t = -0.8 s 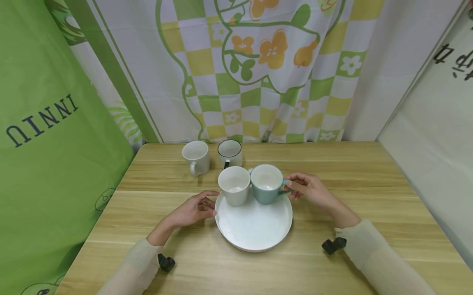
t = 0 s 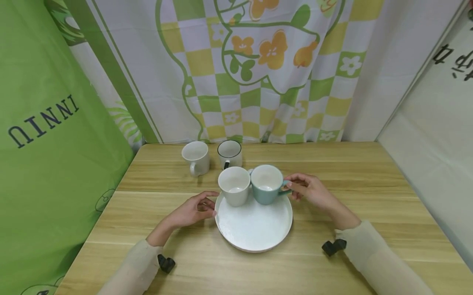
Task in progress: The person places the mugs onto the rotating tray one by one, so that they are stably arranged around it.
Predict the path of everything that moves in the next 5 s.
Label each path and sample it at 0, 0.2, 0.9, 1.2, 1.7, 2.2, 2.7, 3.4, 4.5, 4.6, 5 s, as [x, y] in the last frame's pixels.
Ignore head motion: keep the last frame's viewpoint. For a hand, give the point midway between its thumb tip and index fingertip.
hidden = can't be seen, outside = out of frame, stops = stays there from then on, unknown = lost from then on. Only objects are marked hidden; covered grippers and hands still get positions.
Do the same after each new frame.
left hand: [222, 203] [222, 203] [221, 202] [219, 198] [212, 192] [202, 181] [195, 175] [190, 171] [195, 167] [195, 167] [199, 166]
right hand: [287, 182] [288, 182] [290, 183] [290, 185] [292, 189] [291, 195] [290, 197] [291, 200] [291, 204] stops

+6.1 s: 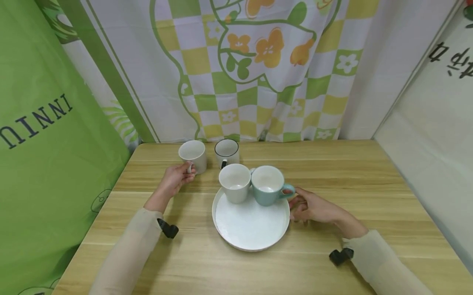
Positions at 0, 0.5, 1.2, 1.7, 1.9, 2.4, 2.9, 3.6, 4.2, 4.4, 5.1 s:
plain white mug: [193, 157] [193, 157] [191, 160] [190, 164] [190, 165] [190, 165] [193, 163] [199, 162] [205, 161] [210, 163] [231, 172]
left hand: [197, 164] [196, 164] [194, 167] [192, 171] [191, 172] [190, 174] [190, 174] [194, 174] [198, 175] [202, 178] [220, 188]

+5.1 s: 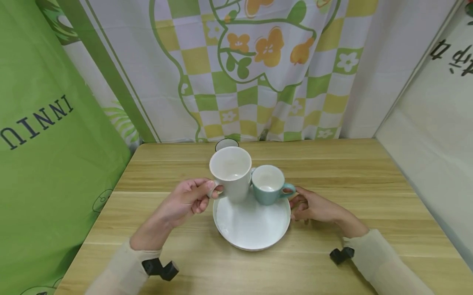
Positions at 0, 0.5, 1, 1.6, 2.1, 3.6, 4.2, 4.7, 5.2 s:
plain white mug: [231, 171] [245, 180] [256, 194] [265, 208] [268, 215] [270, 215] stops
left hand: [221, 187] [231, 195] [242, 208] [250, 221] [252, 229] [254, 234] [262, 241] [259, 238] [246, 228]

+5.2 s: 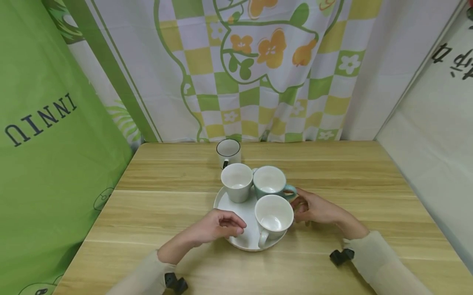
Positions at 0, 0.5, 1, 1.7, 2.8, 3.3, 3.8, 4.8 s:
left hand: [247, 228] [235, 221] [227, 214] [216, 200] [212, 178] [216, 173] [221, 171] [231, 165]

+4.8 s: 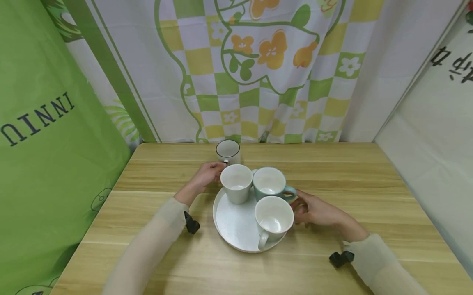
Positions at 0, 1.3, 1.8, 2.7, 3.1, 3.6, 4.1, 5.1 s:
white mug with black rim and handle: [228, 153] [227, 153] [226, 154] [221, 156] [218, 159] [214, 160] [209, 162] [200, 168]
left hand: [230, 166] [229, 165] [226, 166] [221, 168] [218, 169] [213, 172] [208, 173] [196, 181]

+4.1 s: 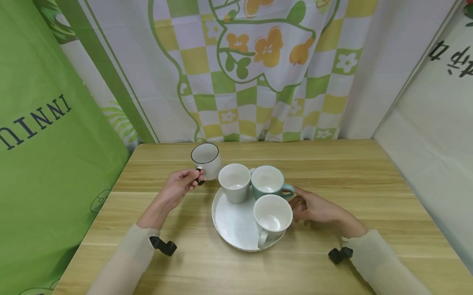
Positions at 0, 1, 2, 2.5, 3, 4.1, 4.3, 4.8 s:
white mug with black rim and handle: [207, 161] [198, 168] [197, 179] [200, 185] [207, 192] [228, 206] [231, 207] [237, 210]
left hand: [206, 173] [194, 181] [185, 194] [186, 201] [192, 208] [211, 220] [214, 220] [220, 221]

